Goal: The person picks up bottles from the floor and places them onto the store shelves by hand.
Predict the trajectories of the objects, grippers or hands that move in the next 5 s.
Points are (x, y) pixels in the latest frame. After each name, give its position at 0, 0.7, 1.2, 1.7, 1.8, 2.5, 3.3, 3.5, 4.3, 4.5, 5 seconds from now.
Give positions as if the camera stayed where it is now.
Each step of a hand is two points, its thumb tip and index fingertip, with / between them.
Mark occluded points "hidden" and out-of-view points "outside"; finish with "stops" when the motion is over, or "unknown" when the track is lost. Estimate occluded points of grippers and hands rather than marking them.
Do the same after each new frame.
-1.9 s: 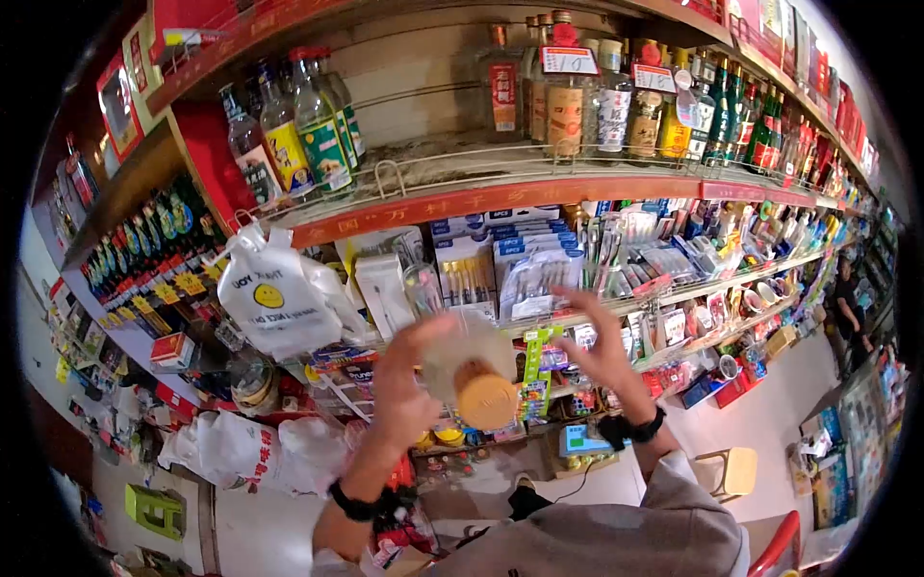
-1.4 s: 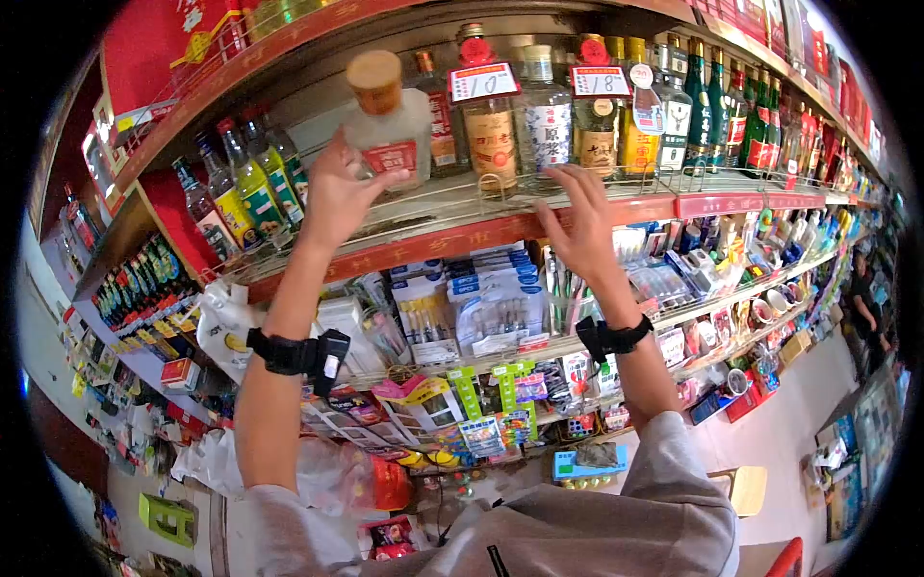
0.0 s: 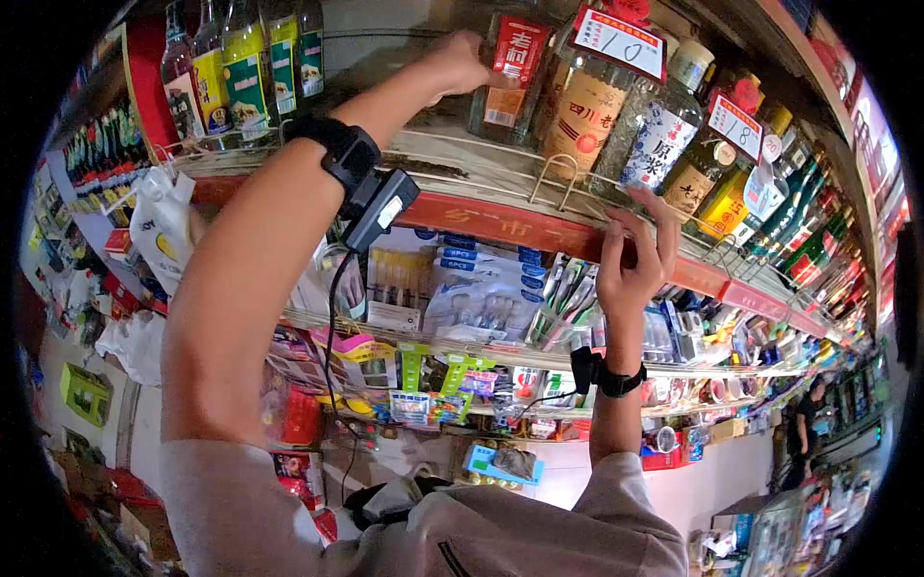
square liquor bottle with gold cap and red label: (511, 72) (514, 74) (517, 73) hidden hidden hidden hidden hidden (531, 45) stops
square liquor bottle with gold cap and red label: hidden hidden hidden hidden hidden (387, 431) (394, 449) (386, 468) (387, 348) (408, 137) (475, 41)
left hand: (527, 89)/(493, 61) (526, 88)/(504, 56) (541, 93)/(515, 59) unknown

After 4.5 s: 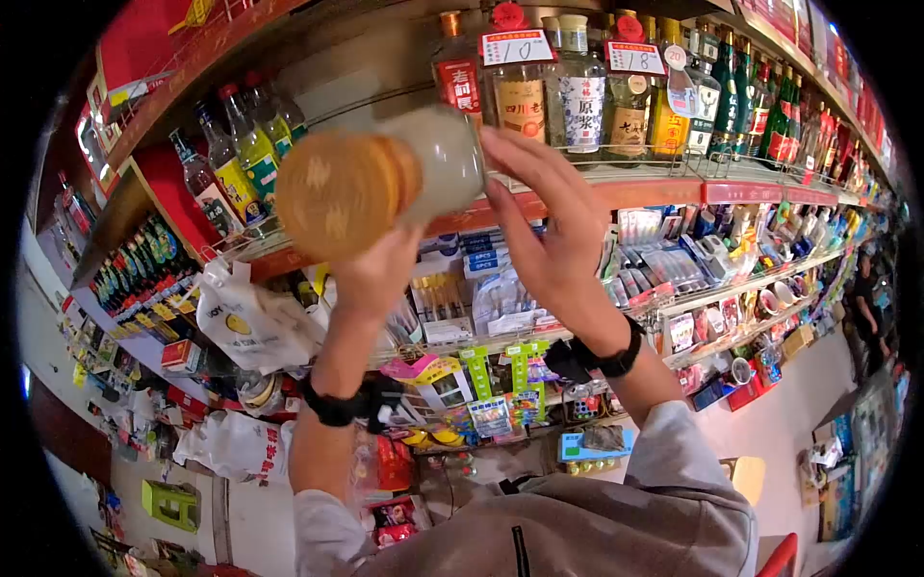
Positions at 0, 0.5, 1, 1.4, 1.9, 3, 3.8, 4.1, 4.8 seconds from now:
square liquor bottle with gold cap and red label: (404, 173) (421, 96) (432, 106) (434, 106) (453, 95) hidden hidden hidden hidden
round bottle with red cap and green label: (467, 470) (467, 470) (467, 470) (467, 470) (467, 470) (467, 470) (467, 470) (467, 472) (443, 491)
left hand: (429, 213)/(401, 162) (449, 120)/(417, 91) (448, 118)/(435, 105) (454, 112)/(443, 105) (480, 106)/(466, 96) unknown
right hand: (495, 194)/(499, 141) (481, 143)/(484, 95) (468, 147)/(478, 107) (469, 166)/(469, 129) (471, 160)/(473, 125) unknown

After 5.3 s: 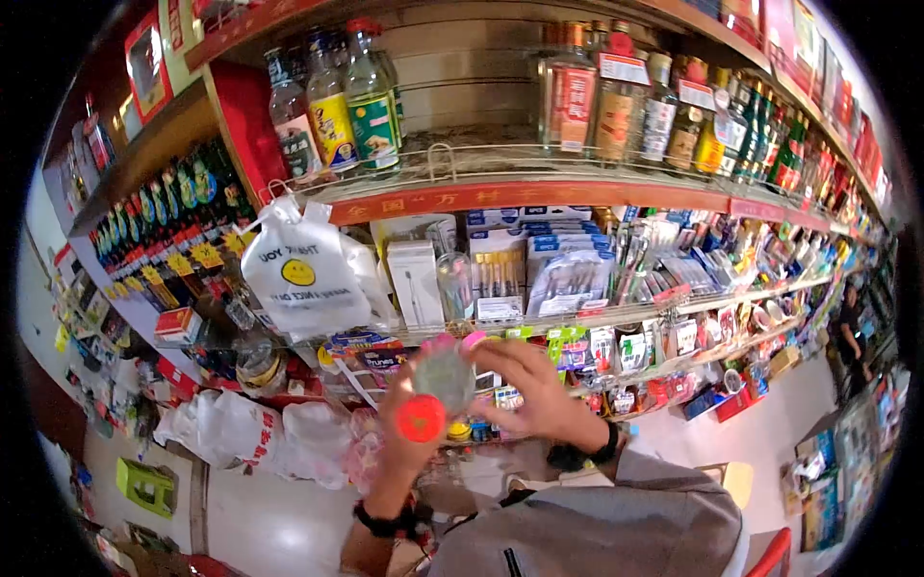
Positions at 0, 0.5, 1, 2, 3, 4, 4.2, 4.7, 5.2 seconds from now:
round bottle with red cap and green label: (437, 387) (538, 72) (515, 81) (511, 96) (523, 99) hidden hidden hidden hidden
left hand: (462, 398)/(438, 360) (538, 116)/(514, 56) (533, 105)/(507, 85) (529, 114)/(515, 95) (537, 116)/(524, 100) unknown
right hand: (478, 403)/(477, 353) (581, 177)/(591, 128) (575, 179)/(576, 148) (560, 181)/(558, 156) (558, 181)/(558, 156) unknown

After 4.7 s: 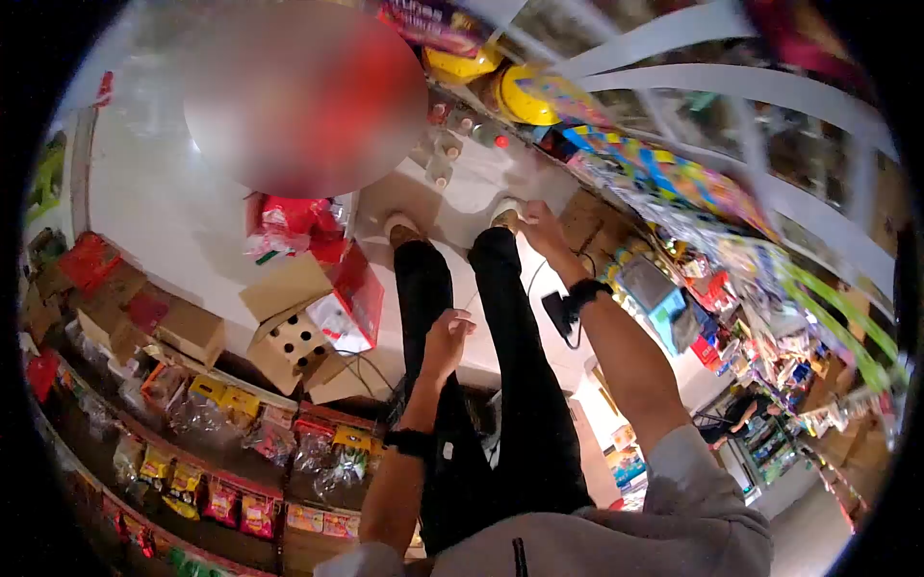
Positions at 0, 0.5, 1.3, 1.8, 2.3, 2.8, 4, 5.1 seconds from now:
round bottle with red cap and green label: (488, 134) (484, 139) (533, 297) hidden hidden hidden hidden hidden
left hand: (473, 320)/(473, 317) (471, 288)/(479, 288) (515, 336)/(498, 285) unknown
right hand: (514, 220)/(529, 201) (476, 146)/(501, 132) (522, 300)/(531, 263) unknown

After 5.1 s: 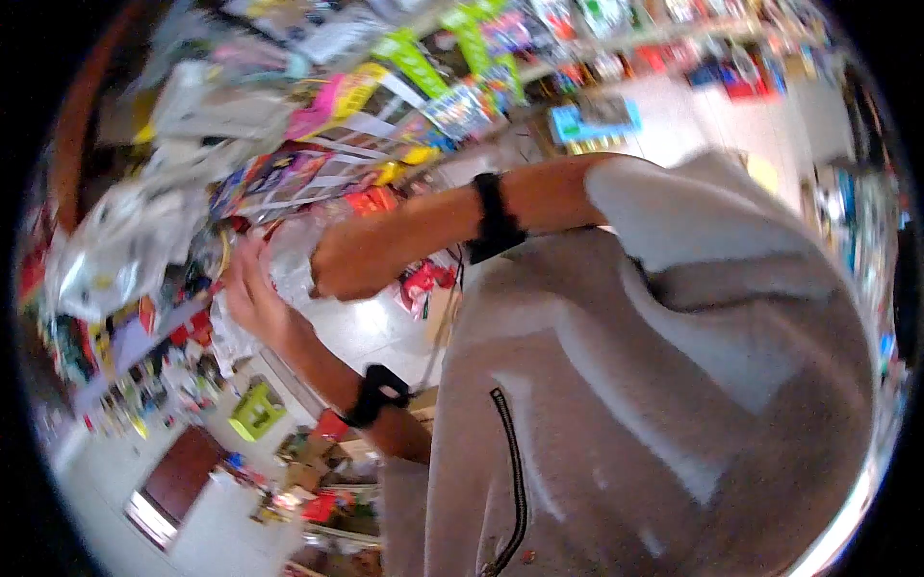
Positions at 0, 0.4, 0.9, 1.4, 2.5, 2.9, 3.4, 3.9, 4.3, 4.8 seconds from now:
clear bottle with white cap and red label: hidden hidden hidden (435, 204) (448, 212) (402, 230) (228, 255) hidden hidden hidden
left hand: (241, 261)/(245, 245) (340, 351)/(343, 341) (385, 312)/(389, 304) (476, 245)/(482, 243) (474, 231)/(464, 231) (437, 241)/(406, 239) (296, 251)/(244, 261) unknown
right hand: (342, 293)/(335, 284) (372, 362)/(368, 356) (405, 310)/(403, 306) (480, 216)/(471, 197) (462, 214)/(457, 202) (422, 235)/(429, 215) (260, 297)/(214, 227) unknown

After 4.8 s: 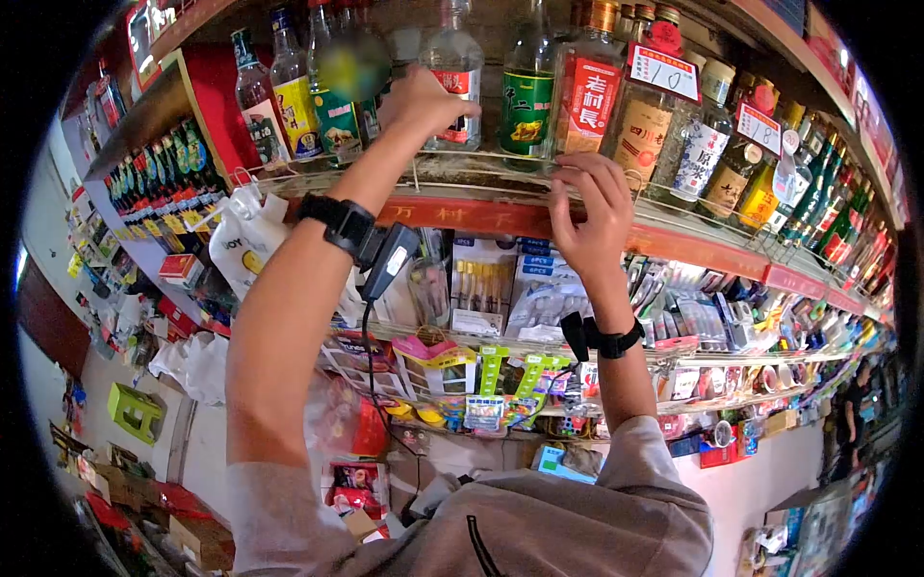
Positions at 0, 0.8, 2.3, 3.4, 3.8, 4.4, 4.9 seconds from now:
clear bottle with white cap and red label: (452, 84) (459, 90) hidden hidden hidden hidden (497, 79)
clear bottle with white cap and red label: (426, 451) (426, 451) (426, 451) (426, 451) (426, 452) (432, 473) (404, 425)
left hand: (474, 112)/(443, 93) (483, 83)/(467, 72) (311, 210)/(318, 190) (432, 487)/(427, 483) (429, 465)/(418, 455) (435, 485)/(422, 470) (406, 453)/(379, 423)
right hand: (563, 183)/(567, 179) (563, 183)/(563, 175) (570, 215)/(577, 200) (428, 464)/(432, 447) (425, 457)/(426, 444) (426, 479)/(437, 470) (400, 448)/(415, 417)

